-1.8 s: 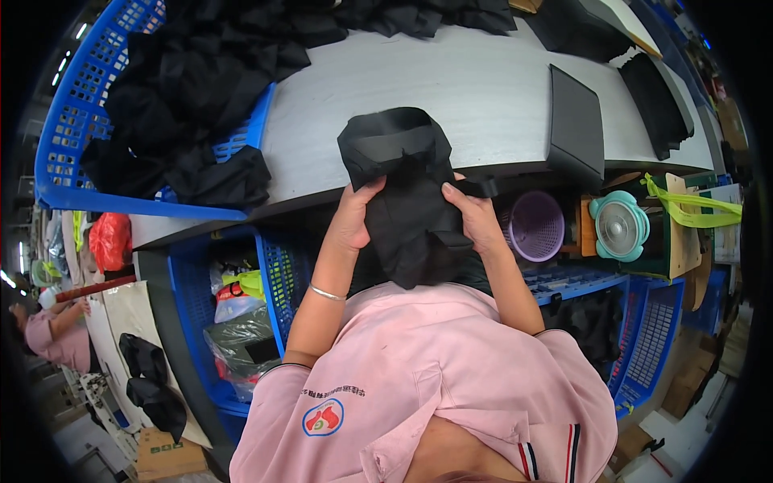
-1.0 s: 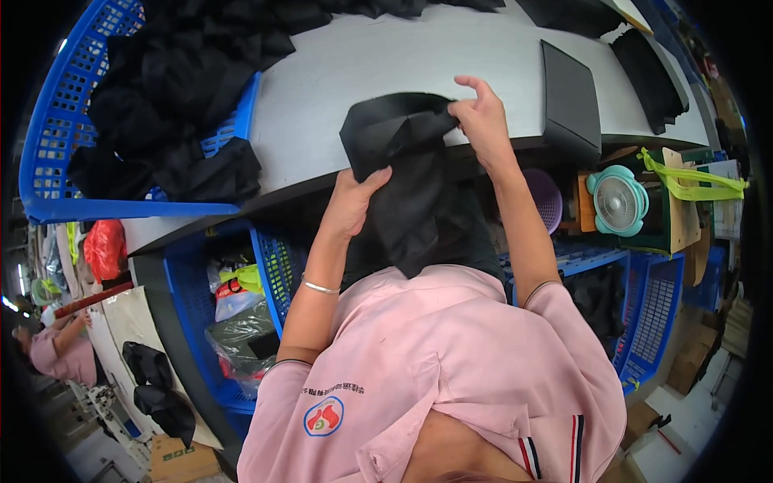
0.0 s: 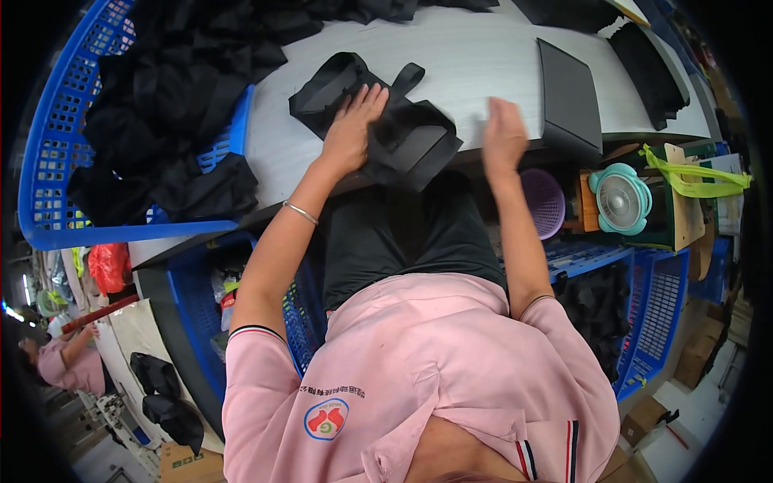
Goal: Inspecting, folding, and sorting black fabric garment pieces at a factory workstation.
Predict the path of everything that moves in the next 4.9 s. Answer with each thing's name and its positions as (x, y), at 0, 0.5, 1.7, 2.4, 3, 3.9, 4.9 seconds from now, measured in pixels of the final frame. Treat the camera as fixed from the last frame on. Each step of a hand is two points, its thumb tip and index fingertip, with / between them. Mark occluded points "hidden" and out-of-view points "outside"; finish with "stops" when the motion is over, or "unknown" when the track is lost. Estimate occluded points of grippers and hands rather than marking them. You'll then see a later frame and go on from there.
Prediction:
black fabric cover with strap loop: (376, 122) (387, 117) (402, 136) (417, 168) (428, 163) (418, 172) (430, 205)
left hand: (389, 128)/(383, 91) (391, 115)/(387, 79) (415, 140)/(412, 97) (362, 110)/(350, 83) (354, 103)/(354, 100) (381, 189)/(378, 179) (411, 198)/(415, 183)
right hand: (495, 107)/(490, 102) (389, 174)/(403, 175) (491, 169)/(489, 163) (496, 172)/(491, 162) (507, 158)/(507, 150) (462, 208)/(463, 187) (465, 215)/(470, 203)

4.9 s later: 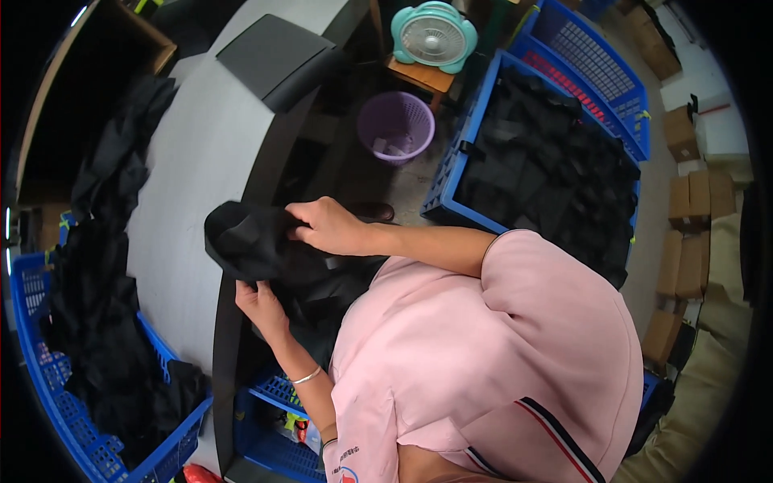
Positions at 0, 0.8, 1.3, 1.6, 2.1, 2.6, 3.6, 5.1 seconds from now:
black fabric cover with strap loop: (275, 256) (540, 114) hidden hidden hidden hidden hidden hidden
black fabric cover with strap loop: hidden hidden hidden hidden (173, 255) (170, 253) (262, 247) (211, 313)
left hand: (263, 267)/(254, 255) (291, 273)/(285, 261) (300, 278)/(292, 267) (303, 277)/(292, 264) (212, 273)/(181, 265) (194, 246)/(189, 243) (184, 278)/(189, 273) (176, 311)/(178, 308)
right hand: (295, 234)/(290, 222) (539, 70)/(551, 53) (191, 183)/(184, 174) (144, 181)/(143, 167) (234, 275)/(223, 271) (225, 248)/(212, 250) (193, 264)/(186, 252) (239, 279)/(212, 239)

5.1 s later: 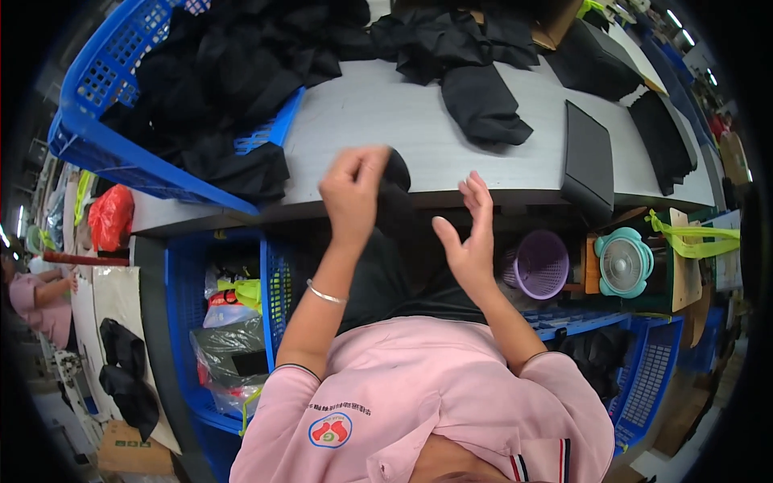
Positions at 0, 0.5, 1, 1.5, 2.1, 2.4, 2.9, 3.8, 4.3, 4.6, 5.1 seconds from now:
black fabric cover with strap loop: (393, 199) (419, 240) (449, 254) (366, 204) (393, 215) (385, 192) (395, 203) (368, 124) (384, 132) (388, 138) (378, 140)
left hand: (378, 154)/(377, 155) (381, 161)/(384, 166) (451, 225)/(454, 199) (410, 176)/(386, 138) (389, 242)/(392, 207) (367, 214)/(388, 192) (379, 219)/(400, 194) (333, 157)/(325, 144) (384, 131)/(399, 123) (398, 146)/(397, 130) (389, 153)/(361, 136)
right hand: (439, 220)/(470, 181) (434, 211)/(427, 218) (372, 237)/(367, 237) (457, 231)/(453, 231) (462, 160)/(455, 174) (474, 124)/(453, 121) (443, 183)/(430, 165) (443, 145)/(435, 142) (438, 156)/(439, 142) (457, 140)/(453, 132) (446, 152)/(463, 132)

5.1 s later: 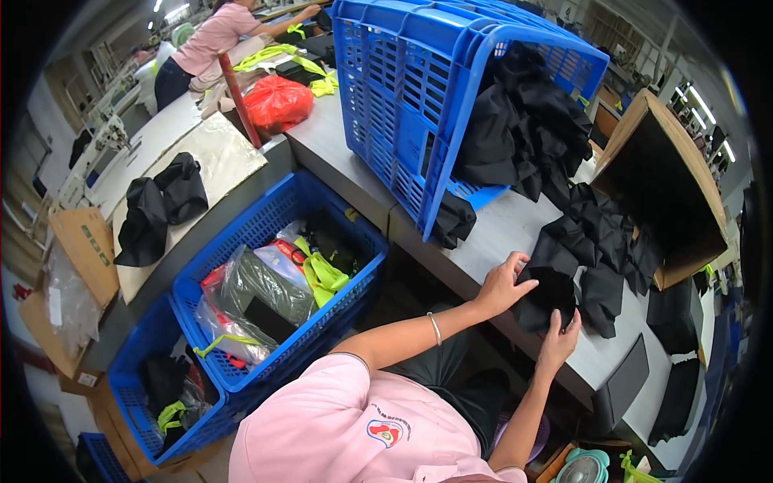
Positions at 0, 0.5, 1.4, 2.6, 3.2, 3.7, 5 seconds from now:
black fabric cover with strap loop: (552, 275) (580, 274) (580, 287) (580, 287) (580, 287) (574, 269) (585, 322)
flat black stiffener panel: (628, 376) (628, 376) (662, 359) (537, 338) (517, 335) (532, 363) hidden
left hand: (530, 282)/(524, 256) (516, 279)/(518, 249) (525, 282)/(525, 262) (547, 330)/(560, 316) (532, 324)/(529, 307) (527, 283)/(546, 271) (524, 337)/(558, 326)
right hand: (559, 312)/(577, 307) (570, 319)/(588, 310) (644, 386)/(646, 385) (518, 376)/(530, 364) (496, 377)/(519, 359) (522, 386)/(542, 368) (569, 331)/(568, 311)

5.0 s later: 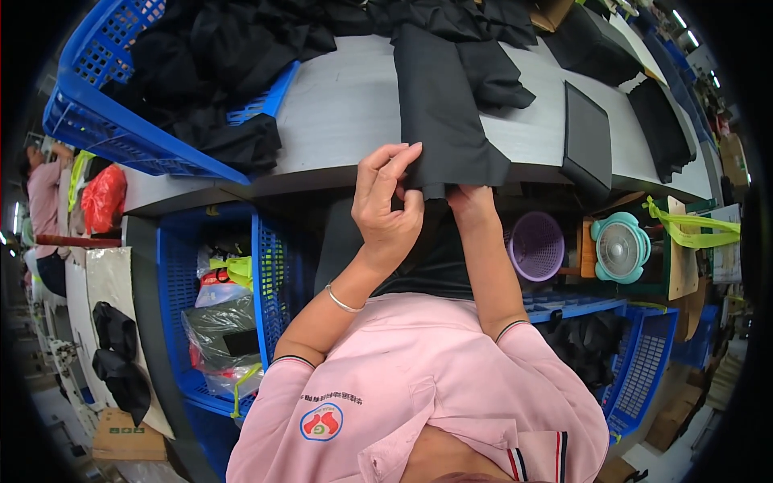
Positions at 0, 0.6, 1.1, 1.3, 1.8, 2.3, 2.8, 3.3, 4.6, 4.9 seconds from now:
black fabric cover with strap loop: (444, 118) (432, 121) (428, 119) (433, 115) (430, 119) (410, 111) (417, 114) (403, 114) (431, 200) (410, 198)
left hand: (402, 184)/(418, 147) (411, 199)/(424, 154) (411, 199)/(413, 148) (403, 193)/(400, 148) (380, 187)/(386, 172) (409, 191)/(417, 199) (400, 199)/(402, 201) (463, 160)/(458, 164) (405, 183)/(420, 174) (412, 191)/(408, 180)
right hand: (453, 137)/(440, 117) (437, 136)/(424, 131) (431, 128)/(416, 129) (431, 127)/(419, 118) (414, 181)/(411, 162) (394, 183)/(393, 168) (392, 156)/(401, 153) (381, 179)/(378, 158) (472, 182)/(461, 163) (441, 179)/(446, 166)

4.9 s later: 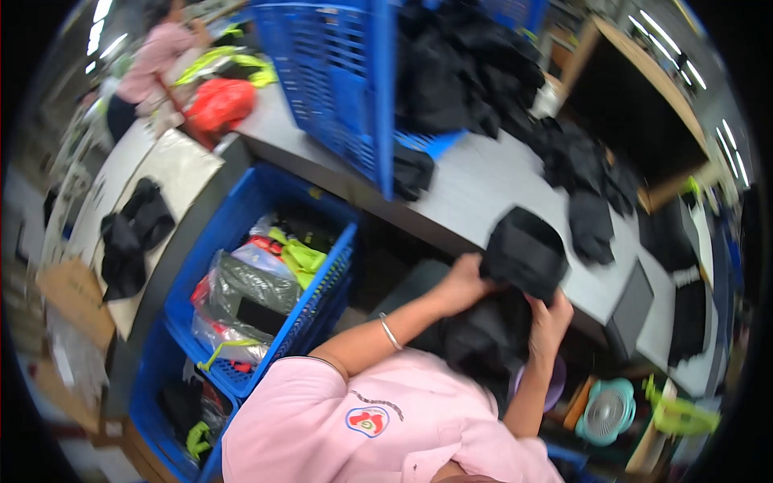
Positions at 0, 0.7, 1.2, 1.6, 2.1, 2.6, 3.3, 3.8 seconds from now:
black fabric cover with strap loop: (510, 290) (497, 289) (513, 291) (511, 288) (559, 351) outside hidden hidden
black fabric cover, inside out: (591, 226) (591, 226) (591, 226) (591, 226) (591, 226) (591, 226) (584, 228) (555, 250)
left hand: (507, 284)/(505, 275) (489, 280)/(490, 274) (501, 296)/(498, 289) (496, 292)/(497, 277) (507, 287)/(508, 277) (485, 297)/(485, 294) (520, 300)/(537, 266) (559, 310)/(577, 303)
right hand: (530, 287)/(535, 279) (527, 285)/(525, 290) (549, 274)/(552, 277) (516, 320)/(511, 315) (559, 382)/(555, 377) outside (586, 263)/(589, 251) (534, 293)/(538, 290)

